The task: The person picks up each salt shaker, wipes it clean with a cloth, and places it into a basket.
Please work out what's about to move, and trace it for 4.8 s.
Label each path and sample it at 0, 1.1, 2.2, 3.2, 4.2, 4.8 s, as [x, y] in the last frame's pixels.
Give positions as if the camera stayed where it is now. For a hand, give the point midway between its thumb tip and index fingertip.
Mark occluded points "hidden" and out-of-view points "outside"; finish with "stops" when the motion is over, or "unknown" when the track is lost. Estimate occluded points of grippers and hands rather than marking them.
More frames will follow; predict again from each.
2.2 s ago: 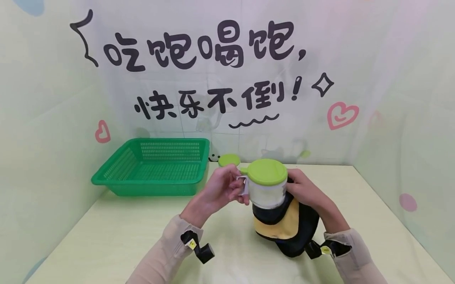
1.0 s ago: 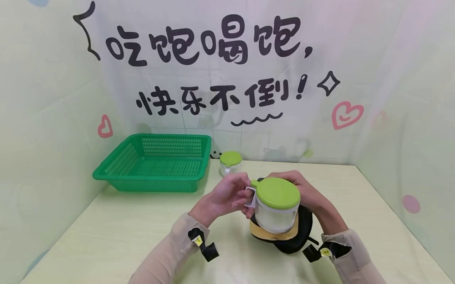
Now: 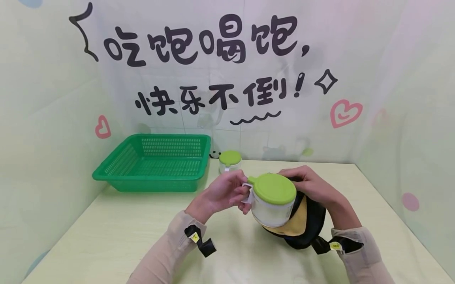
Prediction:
salt shaker with green lid: [274, 200] [273, 192] [252, 164] [252, 161] [252, 159] [217, 154]
navy and yellow cloth: [299, 219] hidden [297, 203] [278, 210] [306, 198] [308, 197]
left hand: [235, 186] [233, 181] [217, 164] [222, 165] [221, 165] [189, 160]

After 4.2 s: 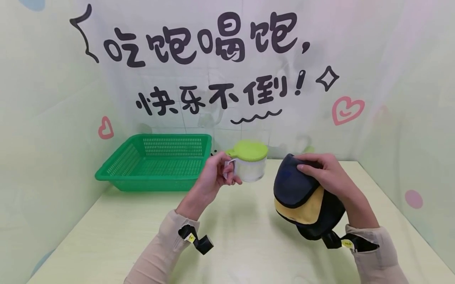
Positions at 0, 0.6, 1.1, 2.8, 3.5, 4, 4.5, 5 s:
salt shaker with green lid: [250, 161] [215, 155] [169, 149] [151, 157] stops
left hand: [220, 166] [188, 161] [153, 147] [139, 159] unknown

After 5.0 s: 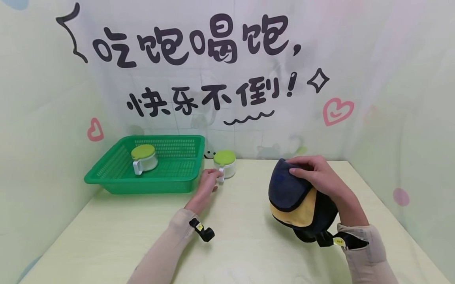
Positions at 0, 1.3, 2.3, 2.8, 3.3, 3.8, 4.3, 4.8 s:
salt shaker with green lid: [225, 164] [228, 171] [258, 162] stops
navy and yellow cloth: [300, 200] hidden [282, 207] [285, 215] [284, 210] [284, 218] [284, 218] [282, 210]
left hand: [214, 172] [215, 170] [240, 169] [241, 171] [242, 172] [237, 170] stops

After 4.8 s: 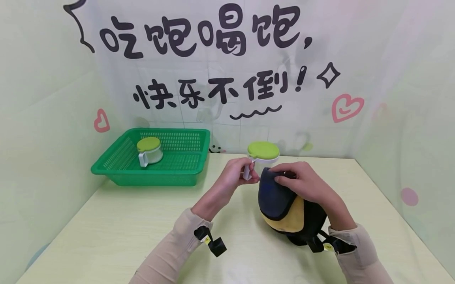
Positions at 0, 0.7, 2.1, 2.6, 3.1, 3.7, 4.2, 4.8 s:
left hand: [245, 166] [243, 163] [241, 164] [239, 164] [238, 164] [236, 162] [236, 163] [232, 162]

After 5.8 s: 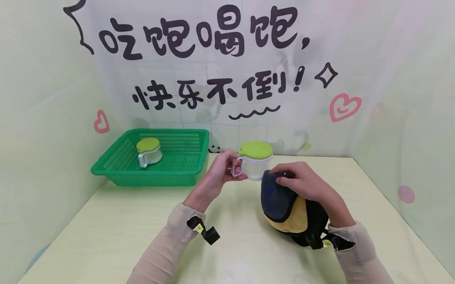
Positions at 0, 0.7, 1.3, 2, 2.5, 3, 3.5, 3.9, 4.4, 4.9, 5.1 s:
right hand: [267, 176] [266, 181] [269, 174] [267, 179] [268, 178] [270, 174] [268, 182] [270, 179] [271, 173] [271, 175] [273, 169]

